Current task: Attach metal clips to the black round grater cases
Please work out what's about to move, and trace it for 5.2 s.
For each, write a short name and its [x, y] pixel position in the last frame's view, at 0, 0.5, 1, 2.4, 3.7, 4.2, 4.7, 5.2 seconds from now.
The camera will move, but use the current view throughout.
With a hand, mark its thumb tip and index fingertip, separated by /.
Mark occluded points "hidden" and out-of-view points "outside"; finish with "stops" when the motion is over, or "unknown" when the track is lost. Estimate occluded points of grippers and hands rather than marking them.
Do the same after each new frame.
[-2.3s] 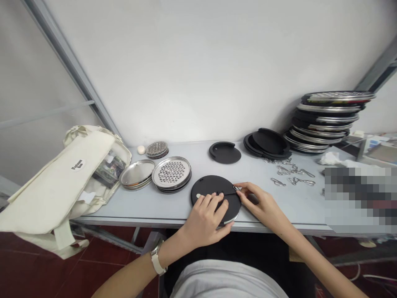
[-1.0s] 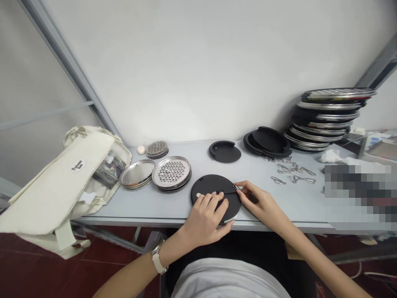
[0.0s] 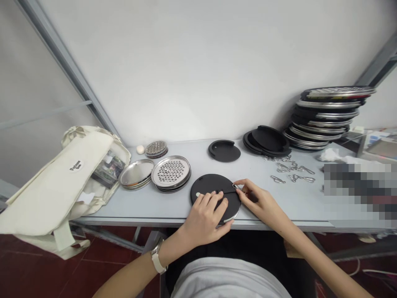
right hand: [238, 190]/[234, 187] [238, 190]/[234, 187] [237, 191]/[235, 187] [242, 186]/[242, 190] [243, 187]/[241, 190] [241, 188]/[231, 183] [239, 189]/[233, 186] [238, 190]/[236, 190]

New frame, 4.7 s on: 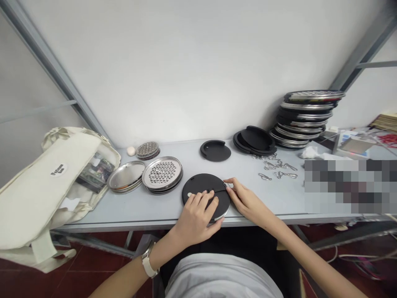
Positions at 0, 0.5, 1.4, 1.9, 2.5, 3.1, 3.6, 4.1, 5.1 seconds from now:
right hand: [229, 187]/[223, 185] [228, 188]/[226, 189] [228, 191]/[228, 190] stops

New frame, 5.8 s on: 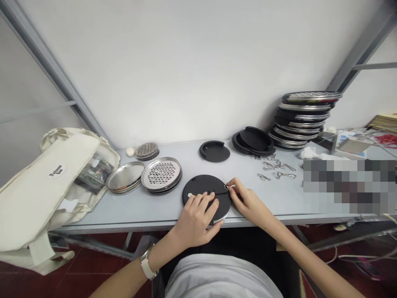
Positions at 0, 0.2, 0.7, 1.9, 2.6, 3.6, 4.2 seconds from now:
right hand: [229, 189]/[228, 191] [229, 189]/[231, 194] [229, 190]/[233, 199] [228, 190]/[233, 200] stops

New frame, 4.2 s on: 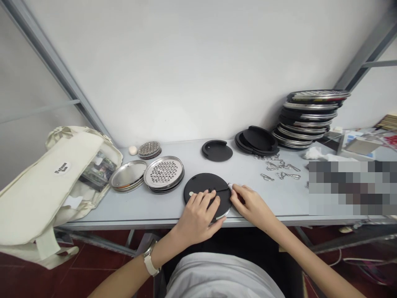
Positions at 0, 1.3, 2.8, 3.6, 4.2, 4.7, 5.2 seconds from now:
cream canvas bag: [53, 187] [53, 187] [53, 187] [55, 186] [56, 186] [65, 183] [65, 183]
left hand: [223, 217]/[220, 198] [223, 219]/[222, 201] [161, 174]/[158, 166] unknown
right hand: [232, 192]/[237, 201] [231, 189]/[234, 200] [231, 189]/[236, 202] [231, 190]/[236, 202] [231, 190]/[236, 202] [233, 184]/[236, 195] [233, 185]/[236, 196]

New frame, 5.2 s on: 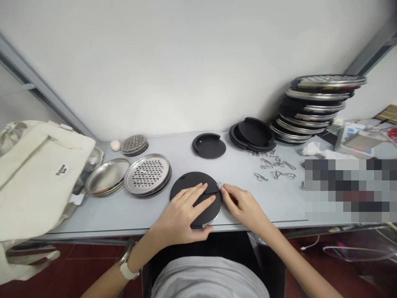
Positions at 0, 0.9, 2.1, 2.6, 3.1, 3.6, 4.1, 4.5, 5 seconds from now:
small metal clip: [220, 186] [220, 185] [223, 191] [222, 192] [222, 192] [222, 192] [223, 194] [223, 192] [219, 190]
right hand: [224, 190]/[226, 202] [223, 187]/[227, 198] [224, 195]/[218, 191] [223, 197]/[219, 192] [223, 197]/[218, 192] [222, 197]/[218, 191] [223, 197]/[220, 196] [223, 195]/[221, 188] [224, 197]/[214, 189]

